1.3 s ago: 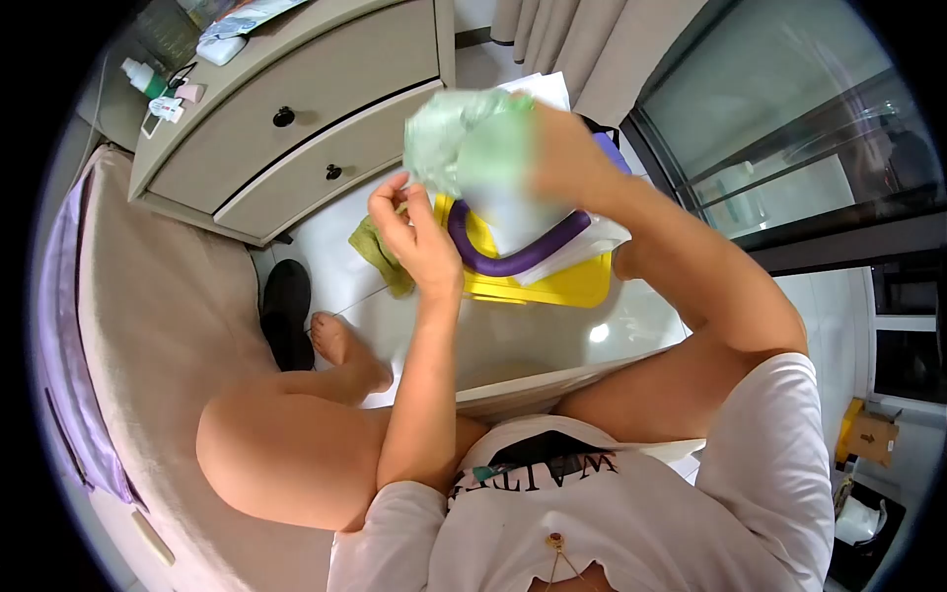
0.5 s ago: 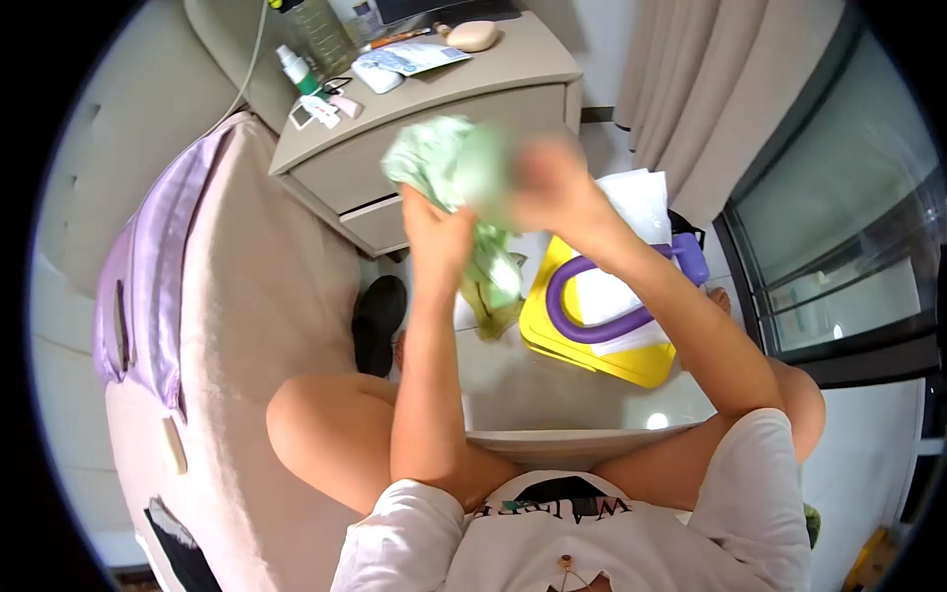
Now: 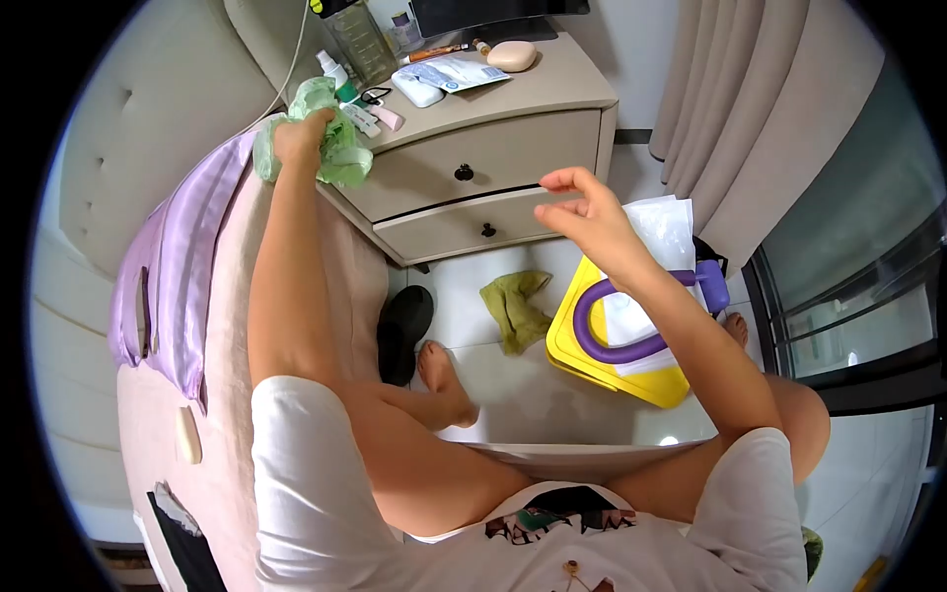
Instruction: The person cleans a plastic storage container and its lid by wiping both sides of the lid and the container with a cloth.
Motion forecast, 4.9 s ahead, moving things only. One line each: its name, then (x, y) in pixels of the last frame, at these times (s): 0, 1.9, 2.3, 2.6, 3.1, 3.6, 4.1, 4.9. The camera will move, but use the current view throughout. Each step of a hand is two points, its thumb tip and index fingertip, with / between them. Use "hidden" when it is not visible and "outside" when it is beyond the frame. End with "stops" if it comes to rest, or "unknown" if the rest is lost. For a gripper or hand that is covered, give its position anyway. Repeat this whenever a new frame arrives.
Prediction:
purple thigh exerciser: (645, 303) (645, 303) (645, 303) (643, 301) (685, 291) (757, 332) (792, 344) (743, 284)
white plastic pouches: (656, 259) (656, 259) (656, 259) (656, 259) (655, 278) (662, 284) (653, 264) (596, 189)
black strap: (709, 252) (709, 252) (709, 252) (709, 252) (709, 252) (709, 252) (723, 277) (682, 190)

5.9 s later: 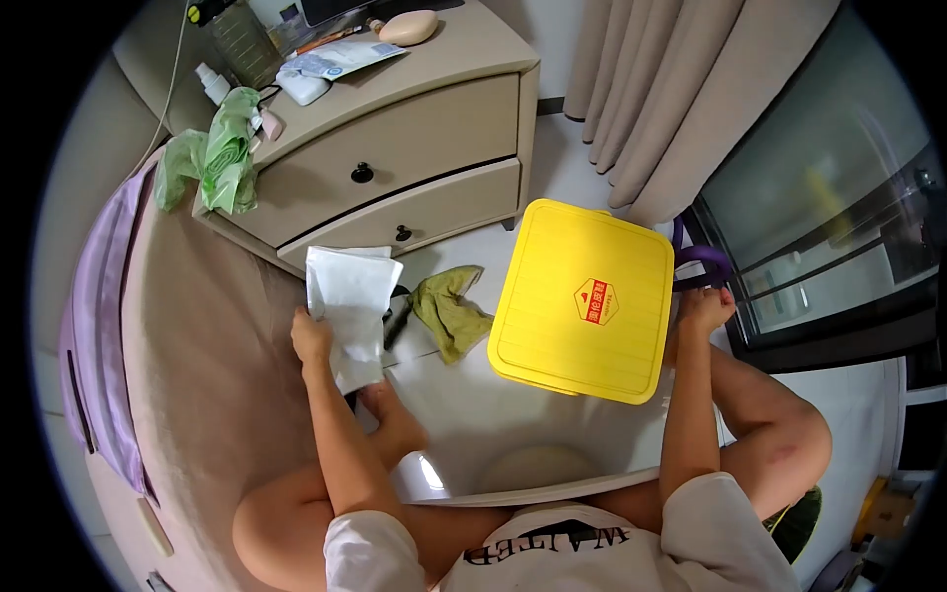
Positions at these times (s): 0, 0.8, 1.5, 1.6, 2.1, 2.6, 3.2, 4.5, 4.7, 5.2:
white plastic pouches: (352, 311) (414, 317) stops
black strap: (397, 314) hidden hidden hidden (389, 282) stops
olive green cloth: (450, 309) (464, 303) (587, 271) (652, 306) (696, 369) (717, 310) (624, 176) (617, 304) (612, 309) (584, 236)
left hand: (322, 320)/(307, 314) (450, 304)/(444, 306) (548, 304)/(540, 262) (611, 340)/(614, 295) (592, 352)/(605, 310) (673, 104)/(657, 95) (478, 48)/(470, 54) (513, 252)/(500, 245) (522, 260)/(507, 249) (514, 254)/(523, 243)
right hand: (707, 285)/(721, 286) (714, 280)/(729, 272) (670, 285)/(626, 257) (687, 293)/(621, 256) (631, 342)/(621, 276) (627, 304)/(638, 282) (770, 247)/(768, 244) (603, 358)/(604, 320) (570, 370)/(590, 312) (535, 258)/(552, 211)

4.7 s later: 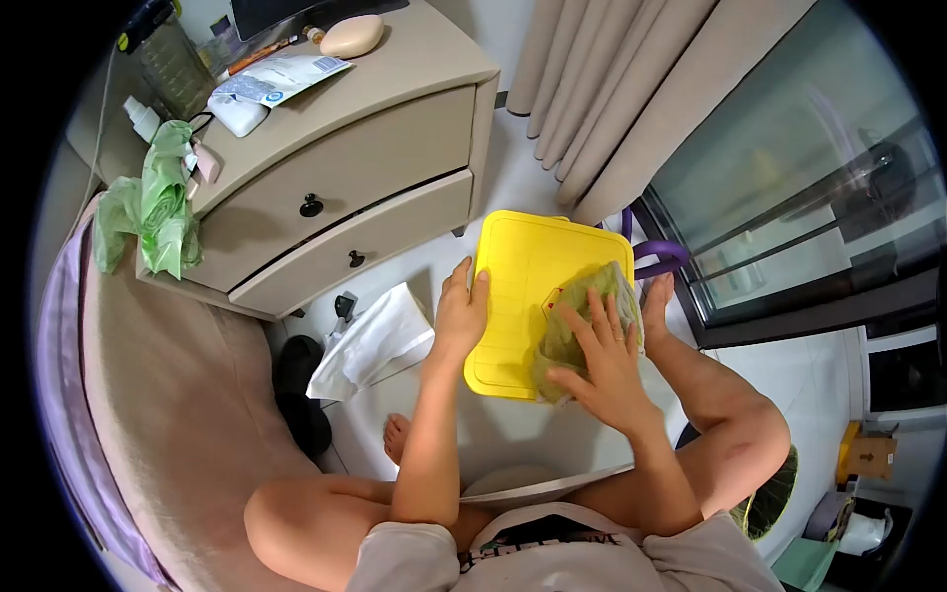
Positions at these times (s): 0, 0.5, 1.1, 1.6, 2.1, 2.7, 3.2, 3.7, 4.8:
olive green cloth: (587, 326) (550, 251) (550, 279) (549, 305) (573, 296) (605, 281) (528, 251) (601, 290) (604, 354)
left hand: (484, 276)/(466, 264) (476, 272)/(482, 257) (481, 277)/(468, 283) (481, 277)/(471, 288) (479, 287)/(466, 291) stops
right hand: (549, 384)/(561, 324) (498, 274)/(511, 223) unknown

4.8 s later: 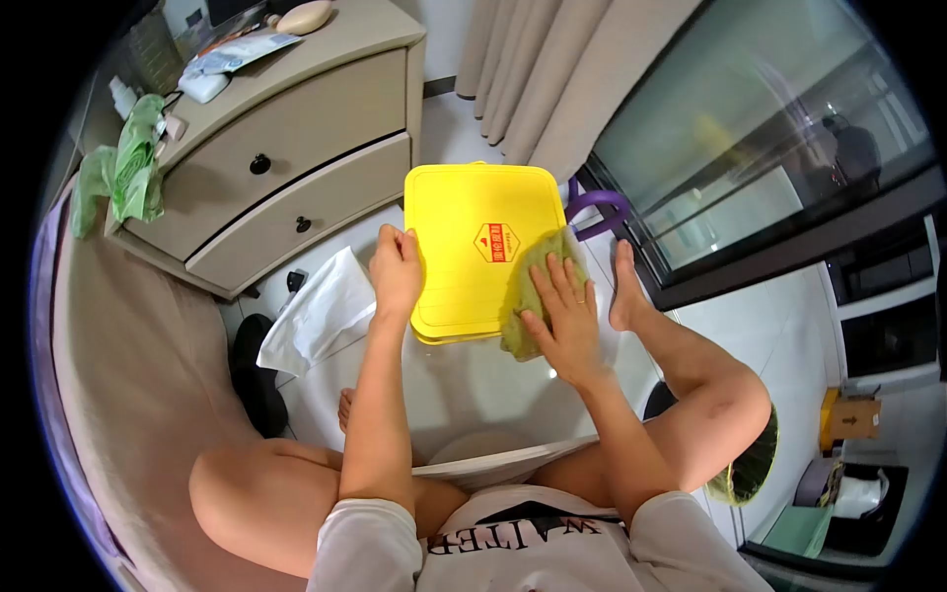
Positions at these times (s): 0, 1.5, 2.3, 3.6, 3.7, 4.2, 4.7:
olive green cloth: (543, 292) (458, 223) (506, 197) (483, 268) (517, 276) (566, 311) (552, 231)
left hand: (408, 233)/(400, 245) (398, 228)/(408, 244) (408, 231)/(407, 242) (403, 231)/(403, 251) (403, 231)/(402, 251) (416, 226)/(405, 226) (422, 223)/(407, 225)
right hand: (522, 314)/(538, 268) (421, 252)/(415, 211) (469, 201)/(477, 174) (453, 299)/(446, 258) (486, 305)/(484, 266) (581, 313)/(573, 295) (558, 217)/(566, 192)

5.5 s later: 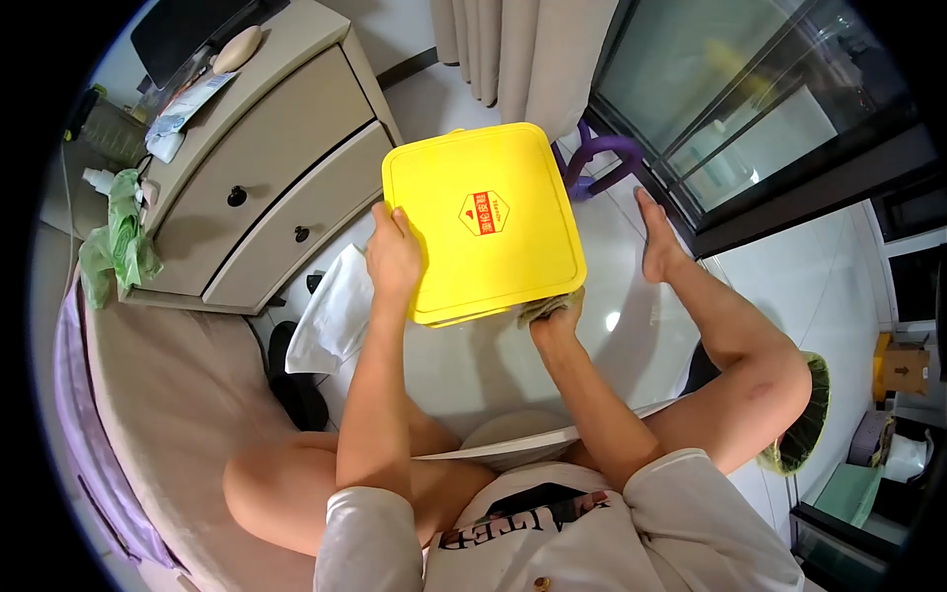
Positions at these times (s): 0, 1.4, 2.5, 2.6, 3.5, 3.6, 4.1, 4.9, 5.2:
olive green cloth: (545, 309) (564, 309) (510, 310) (520, 315) (470, 324) (461, 327) (511, 313) (472, 105) (492, 107)
yellow lidded plastic container: (482, 222) (482, 221) (474, 217) (473, 217) (462, 216) (463, 216) (445, 214) (450, 217) (461, 211)
left hand: (398, 211)/(391, 214) (397, 209)/(389, 210) (395, 214)/(379, 197) (395, 214)/(379, 200) (375, 213)/(383, 237) (380, 207)/(389, 230) (401, 197)/(424, 200) (507, 226)/(542, 218) (571, 246)/(572, 261)
right hand: (574, 268)/(553, 266) (574, 264)/(556, 254) (528, 281)/(505, 265) (541, 290)/(521, 274) (505, 284)/(491, 279) (496, 283)/(476, 277) (528, 332)/(529, 286) (452, 94)/(461, 66) (474, 110)/(464, 90)

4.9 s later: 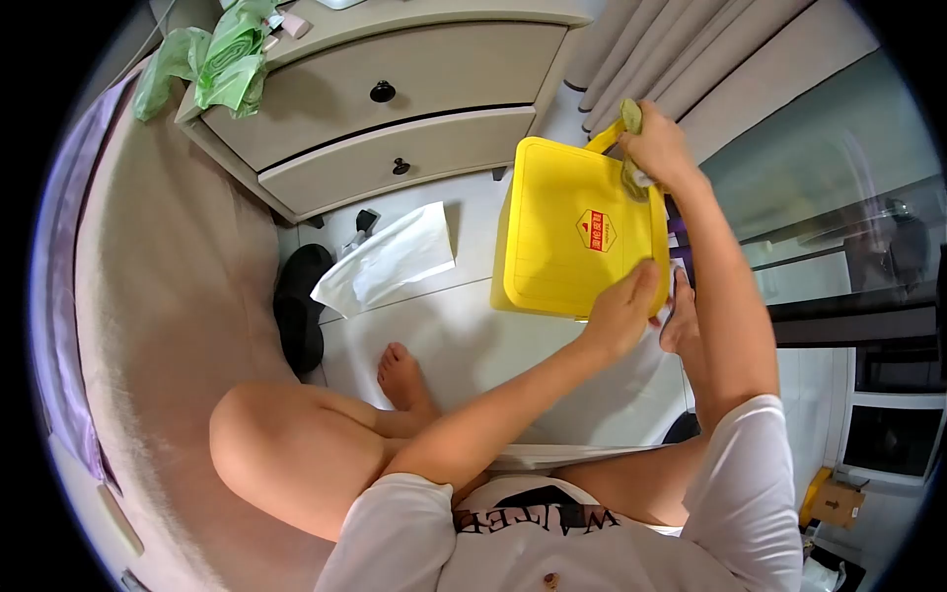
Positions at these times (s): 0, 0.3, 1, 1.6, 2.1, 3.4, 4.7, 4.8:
olive green cloth: (633, 148) (636, 156) (539, 163) (541, 219) (534, 208) (508, 272) (494, 290) (495, 286)
yellow lidded plastic container: (582, 229) (584, 228) (580, 234) (584, 232) (583, 232) (591, 252) (594, 282) (594, 282)
left hand: (652, 265)/(661, 269) (681, 300)/(667, 311) (676, 318)/(675, 304) (650, 337)/(659, 309) (608, 256)/(599, 214) (519, 270)/(516, 250) (495, 258)/(494, 245) (502, 238)/(501, 226)
right hand: (626, 131)/(639, 112) (623, 150)/(619, 128) (523, 193)/(519, 153) (528, 267)/(522, 213) (662, 236)/(677, 216) (660, 233)/(665, 234) (632, 228)/(642, 229) (631, 228)/(643, 229)

